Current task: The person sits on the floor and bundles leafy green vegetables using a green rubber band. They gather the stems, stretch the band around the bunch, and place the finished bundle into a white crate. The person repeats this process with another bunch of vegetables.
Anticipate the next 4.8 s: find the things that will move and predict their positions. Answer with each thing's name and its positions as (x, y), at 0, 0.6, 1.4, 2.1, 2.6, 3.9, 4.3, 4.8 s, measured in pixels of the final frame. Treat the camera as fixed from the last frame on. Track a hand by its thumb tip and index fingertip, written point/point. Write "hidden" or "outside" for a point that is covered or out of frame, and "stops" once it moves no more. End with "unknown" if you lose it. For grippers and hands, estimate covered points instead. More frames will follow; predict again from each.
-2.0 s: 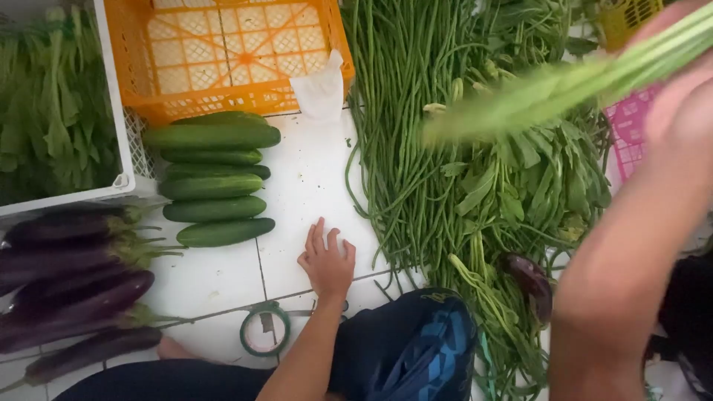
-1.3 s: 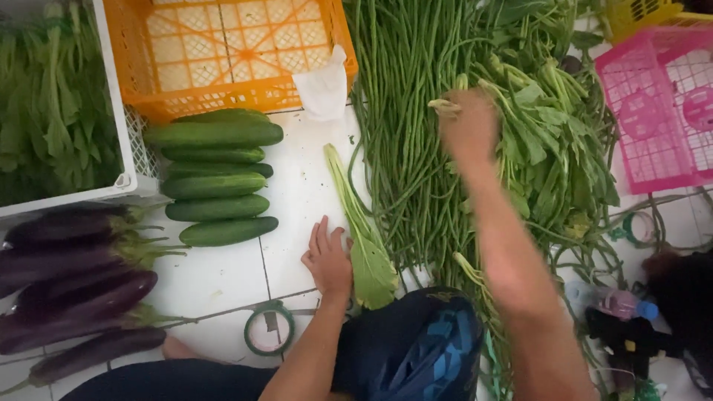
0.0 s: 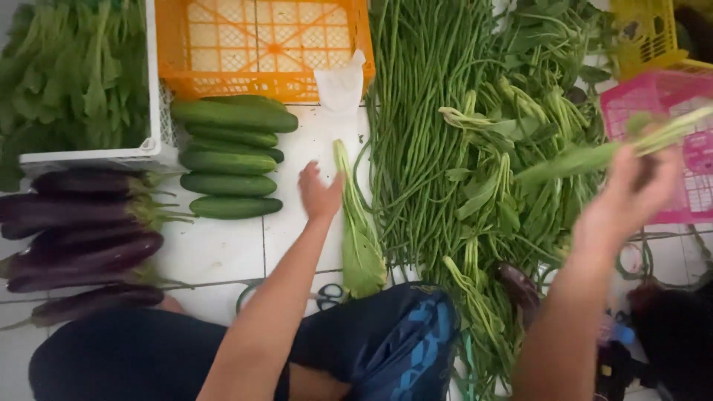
leafy green stalk with thick pale stem: (358, 225) (355, 213) (283, 348) (281, 370) (282, 366) (308, 251) (319, 211) (313, 214)
slender leafy green stalk: (607, 154) (492, 227) (366, 307) (313, 331) (302, 345) (322, 249) (334, 206) (343, 202)
left hand: (340, 173)/(316, 161) (351, 171)/(345, 142) (280, 266)/(299, 252) (267, 306)/(279, 277) (314, 347)/(269, 267) (313, 241)/(300, 216) (259, 223)/(254, 203) (251, 220)/(251, 213)
right hand: (625, 144)/(643, 124) (514, 221)/(521, 216) (356, 314)/(369, 297) (307, 330)/(322, 320) (302, 324)/(306, 322) (314, 242)/(329, 215) (348, 210)/(337, 186) (321, 235)/(316, 201)

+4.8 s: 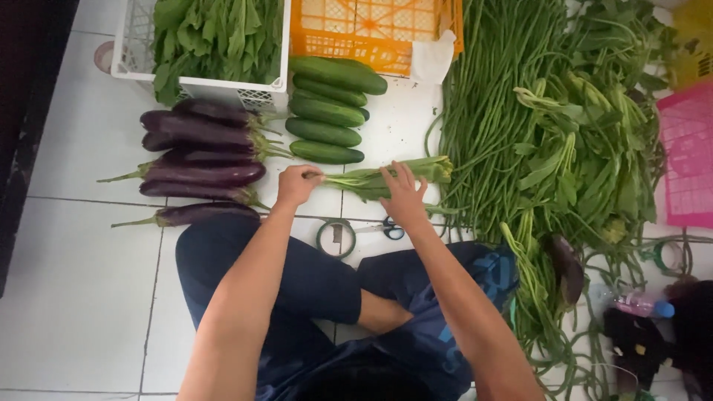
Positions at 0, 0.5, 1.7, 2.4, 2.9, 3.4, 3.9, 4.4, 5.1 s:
leafy green stalk with thick pale stem: (377, 180) (370, 180) (362, 192) (370, 193) (369, 194) (364, 188) (363, 152) (372, 178) (350, 187)
slender leafy green stalk: (407, 172) (400, 170) (393, 174) (417, 164) (416, 166) (412, 169) (420, 175) (431, 181) (363, 181)
left hand: (321, 179)/(321, 174) (313, 186)/(315, 169) (321, 182)/(325, 180) (325, 175)/(323, 163) (323, 173)/(324, 161) (326, 158)/(324, 155) (335, 105)/(336, 107) (341, 113)/(340, 114) (375, 143)/(363, 115)
right hand: (382, 200)/(382, 169) (391, 205)/(394, 191) (384, 163)/(390, 155) (444, 144)/(455, 134) (445, 146)/(452, 136) (439, 157)/(444, 148) (438, 161)/(448, 150) (410, 171)/(421, 157) (372, 146)/(378, 132)

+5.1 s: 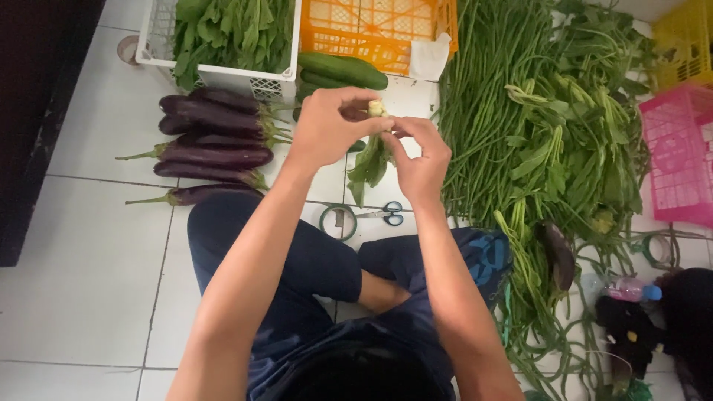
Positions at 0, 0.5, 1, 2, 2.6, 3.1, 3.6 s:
leafy green stalk with thick pale stem: (370, 154) (389, 135) (376, 166) (377, 176) (390, 172) stops
slender leafy green stalk: (378, 156) (393, 140) (390, 165) (388, 169) (402, 165) stops
roll of green tape: (338, 223) (338, 223) (338, 223) (338, 223) (349, 236) (358, 234) (357, 252)
left hand: (388, 126)/(377, 102) (377, 103)/(368, 90) (326, 162)/(321, 158) (310, 165)/(309, 164) (339, 217)/(343, 218) (347, 235)/(330, 236) (325, 250)/(316, 257)
right hand: (384, 130)/(390, 116) (388, 160)/(396, 130) (385, 173)/(379, 157) (387, 194)/(393, 181) (362, 233)/(362, 215) (368, 230)/(383, 217) (368, 244)/(382, 237)

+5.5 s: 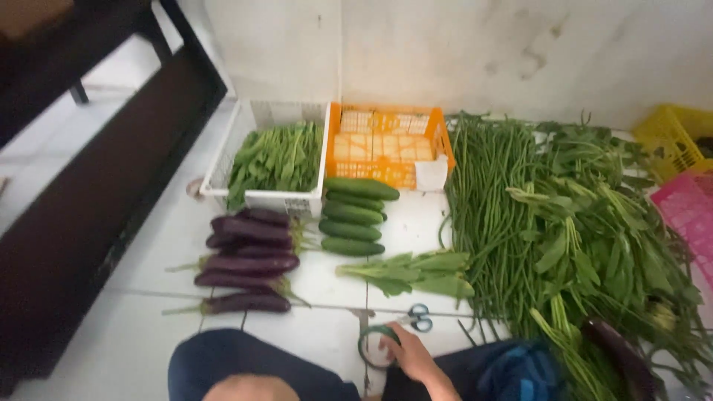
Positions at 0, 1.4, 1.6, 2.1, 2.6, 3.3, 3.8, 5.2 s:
roll of green tape: (379, 346) (393, 345) (393, 344) (388, 335) (395, 332) (382, 318) (389, 327) (389, 340)
right hand: (385, 340)/(381, 335) (403, 332)/(396, 322) (401, 332)/(397, 324) (401, 338)/(401, 322) (410, 334)/(402, 321) (401, 333)/(396, 320) (400, 331)/(400, 320) (403, 335)/(397, 327)

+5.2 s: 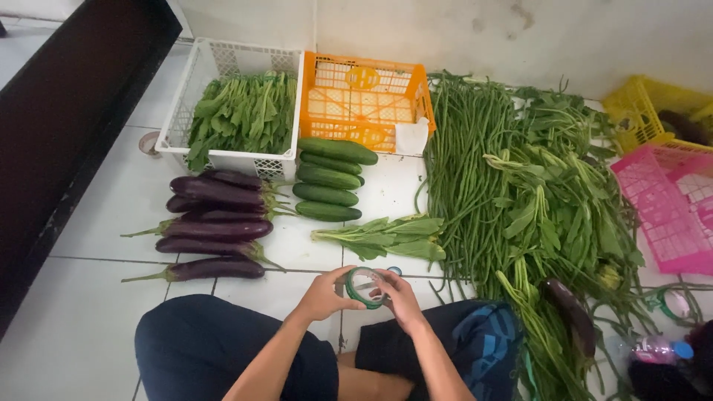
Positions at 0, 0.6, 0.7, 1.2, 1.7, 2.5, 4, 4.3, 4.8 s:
roll of green tape: (365, 286) (376, 295) (376, 296) (375, 296) (365, 279) (366, 301) (369, 296) stops
left hand: (361, 311)/(357, 272) (361, 314)/(361, 278) (360, 318)/(364, 278) (361, 321)/(366, 277) (355, 299)/(356, 267) (357, 304)/(356, 279) (375, 319)/(367, 274) (376, 318)/(373, 272) (375, 315)/(373, 269)

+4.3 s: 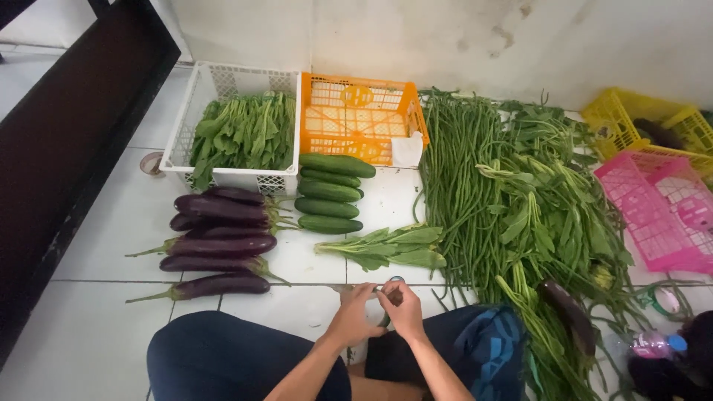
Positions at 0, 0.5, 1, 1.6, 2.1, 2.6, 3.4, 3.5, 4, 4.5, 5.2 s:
roll of green tape: (378, 307) (376, 306) (373, 309) (369, 312) (365, 321) (367, 316) (376, 289) (377, 290) (377, 292) (371, 295) (365, 299)
left hand: (381, 332)/(376, 286) (380, 330)/(376, 284) (377, 330)/(370, 285) (369, 337)/(369, 290) (360, 345)/(368, 298) (371, 341)/(371, 295) (377, 314)/(373, 303) (378, 315)/(376, 304) (379, 316)/(378, 306) (379, 317)/(376, 303) (374, 311)/(369, 291)
right hand: (379, 296)/(383, 296) (380, 292)/(385, 295) (374, 301)/(378, 295) (382, 302)/(380, 294) (383, 313)/(380, 306) (389, 315)/(383, 305) (389, 276)/(383, 263) (390, 276)/(382, 258) (396, 274)/(390, 258) (394, 277)/(387, 261) (397, 283)/(392, 268)

